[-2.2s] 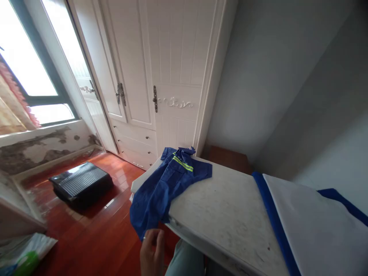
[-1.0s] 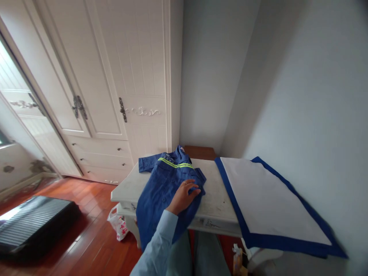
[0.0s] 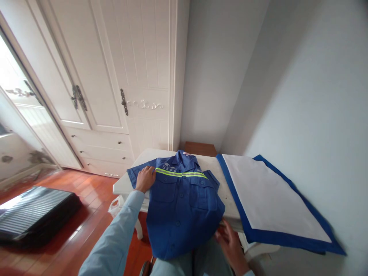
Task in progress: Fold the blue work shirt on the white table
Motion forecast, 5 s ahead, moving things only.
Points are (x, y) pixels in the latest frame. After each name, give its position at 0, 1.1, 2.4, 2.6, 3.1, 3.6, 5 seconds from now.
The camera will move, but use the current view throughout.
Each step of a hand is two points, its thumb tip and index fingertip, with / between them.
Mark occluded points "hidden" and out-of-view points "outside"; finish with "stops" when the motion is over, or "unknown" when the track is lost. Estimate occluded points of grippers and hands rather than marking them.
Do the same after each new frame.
blue work shirt: (181, 203) (184, 197) (181, 197) (180, 197) (180, 195) (179, 195) hidden
left hand: (155, 171)/(155, 169) (147, 173)/(149, 168) (192, 180)/(190, 171) stops

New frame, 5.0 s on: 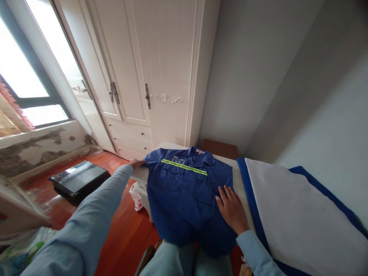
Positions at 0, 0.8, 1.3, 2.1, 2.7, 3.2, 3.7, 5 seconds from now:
blue work shirt: hidden (190, 198) (191, 196) (193, 188) (192, 189) (191, 191) (191, 190) (197, 195)
right hand: (217, 197)/(219, 187) (218, 197)/(221, 188) (221, 179)/(223, 176) (221, 166)/(224, 161) (222, 164)/(223, 159) (218, 165)/(217, 167) (212, 196)/(213, 184) (228, 264)/(228, 254)

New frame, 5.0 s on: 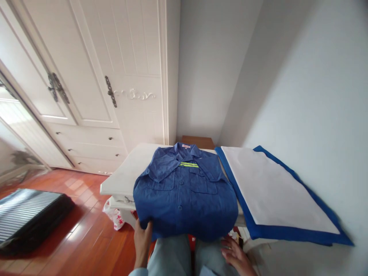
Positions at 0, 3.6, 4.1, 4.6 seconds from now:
blue work shirt: (184, 192) (177, 230) (189, 219) (189, 218)
right hand: (223, 247)/(221, 238) outside (253, 275)/(247, 274) outside

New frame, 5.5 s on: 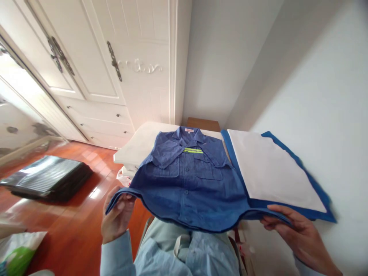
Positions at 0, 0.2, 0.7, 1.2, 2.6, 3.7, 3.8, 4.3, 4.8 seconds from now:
blue work shirt: (187, 182) (187, 165) (192, 149) (186, 150) stops
left hand: (125, 202)/(119, 188) (124, 156)/(126, 156) (165, 125)/(161, 122) (183, 140)/(184, 135) (169, 133)/(163, 130) (190, 148)/(187, 142) (197, 156)/(192, 147) (175, 151)/(167, 143) (163, 148)/(156, 140)
right hand: (273, 222)/(267, 208) (268, 170)/(266, 166) (219, 128)/(220, 130) (198, 141)/(199, 136) (208, 142)/(209, 137) (207, 141)/(209, 137) (203, 144)/(205, 138) (200, 161)/(200, 152) (204, 170)/(206, 159)

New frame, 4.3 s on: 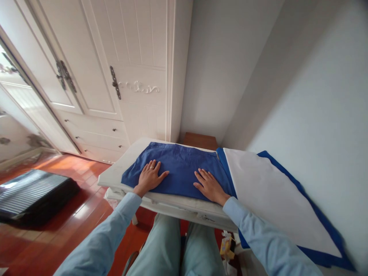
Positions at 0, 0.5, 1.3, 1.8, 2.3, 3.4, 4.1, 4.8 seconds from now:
blue work shirt: (178, 170) (178, 170) (174, 174) (175, 175) (176, 174) (176, 173) (177, 178) (178, 189)
left hand: (168, 173)/(160, 163) (155, 168)/(149, 159) (154, 166)/(149, 158) (154, 166)/(150, 158) (155, 164)/(151, 156) (153, 160)/(150, 155) (180, 215)/(181, 218) (192, 233)/(194, 236)
right hand: (194, 184)/(195, 173) (198, 195)/(201, 182) (195, 195)/(200, 183) (195, 195)/(201, 184) (196, 196)/(200, 185) (193, 197)/(196, 187) (208, 238)/(202, 240) (226, 213)/(211, 205)

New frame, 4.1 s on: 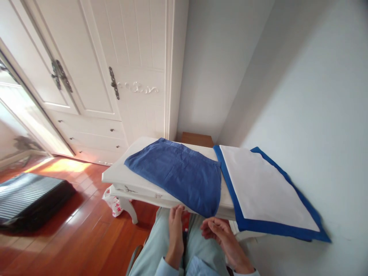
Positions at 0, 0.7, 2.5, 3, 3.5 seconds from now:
blue work shirt: (178, 172) (180, 182) (306, 246) (314, 237) (279, 191)
left hand: (183, 205)/(183, 208) (196, 216)/(197, 221) (208, 196)/(206, 195) (222, 171)/(218, 169) (230, 136)/(228, 135)
right hand: (209, 222)/(203, 225) (224, 200)/(211, 195) unknown

